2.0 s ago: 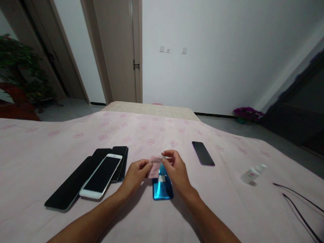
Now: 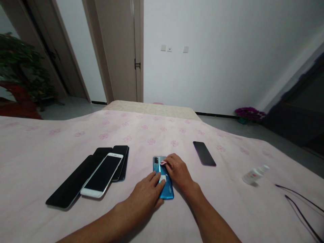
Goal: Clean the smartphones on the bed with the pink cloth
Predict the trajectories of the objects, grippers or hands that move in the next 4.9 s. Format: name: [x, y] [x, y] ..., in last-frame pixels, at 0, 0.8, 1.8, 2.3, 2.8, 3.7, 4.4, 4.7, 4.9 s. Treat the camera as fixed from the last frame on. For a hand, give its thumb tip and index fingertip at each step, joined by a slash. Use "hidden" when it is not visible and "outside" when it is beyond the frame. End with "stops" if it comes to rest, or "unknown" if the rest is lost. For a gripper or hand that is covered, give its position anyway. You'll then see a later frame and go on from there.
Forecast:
blue smartphone: [163, 177] [163, 177] [163, 178] [162, 177] [163, 177] [163, 177] [163, 177] [163, 174] [163, 169]
pink cloth: [164, 163] [157, 161] [155, 167] [154, 163] [153, 165] [160, 170] [168, 176] [172, 182] [173, 179]
left hand: [161, 199]/[166, 181] [162, 197]/[166, 183] [160, 198]/[166, 185] [160, 199]/[166, 185] [162, 197]/[166, 185] [161, 196]/[166, 182] [161, 195]/[167, 181] [163, 192]/[166, 178] [168, 186]/[167, 176]
right hand: [166, 163]/[162, 163] [159, 161]/[157, 163] [157, 166]/[154, 168] [157, 161]/[154, 163] [155, 162]/[154, 164] [162, 166]/[162, 170] [169, 175]/[169, 178] [172, 181]/[173, 185] [173, 178]/[174, 180]

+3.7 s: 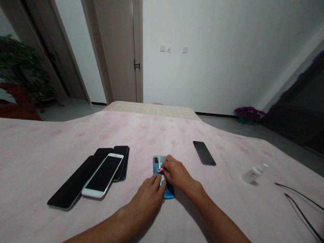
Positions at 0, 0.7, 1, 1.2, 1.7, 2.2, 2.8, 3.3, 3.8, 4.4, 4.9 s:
blue smartphone: [163, 177] [163, 176] [163, 173] [163, 169] [164, 169] [164, 167] [165, 169] [164, 170] [164, 169] [164, 164] [163, 163]
pink cloth: [160, 169] [168, 176] [172, 181] [173, 178] [174, 177] [175, 169] [176, 166] [170, 171] [163, 177] [161, 173] [162, 166]
left hand: [162, 195]/[167, 181] [162, 194]/[167, 181] [163, 192]/[166, 177] [168, 186]/[168, 176] [153, 168]/[167, 159] [154, 169]/[162, 156] [162, 183]/[155, 169] [158, 191]/[156, 172] [159, 190]/[155, 173] [155, 176]/[154, 175] [152, 173]/[152, 174]
right hand: [163, 166]/[163, 170] [170, 174]/[170, 177] [172, 181]/[173, 184] [173, 177]/[174, 180] [174, 175]/[175, 178] [176, 167]/[176, 171] [178, 166]/[176, 168] [173, 172]/[171, 174] [167, 177]/[165, 180] [166, 173]/[161, 171] [167, 166]/[162, 163]

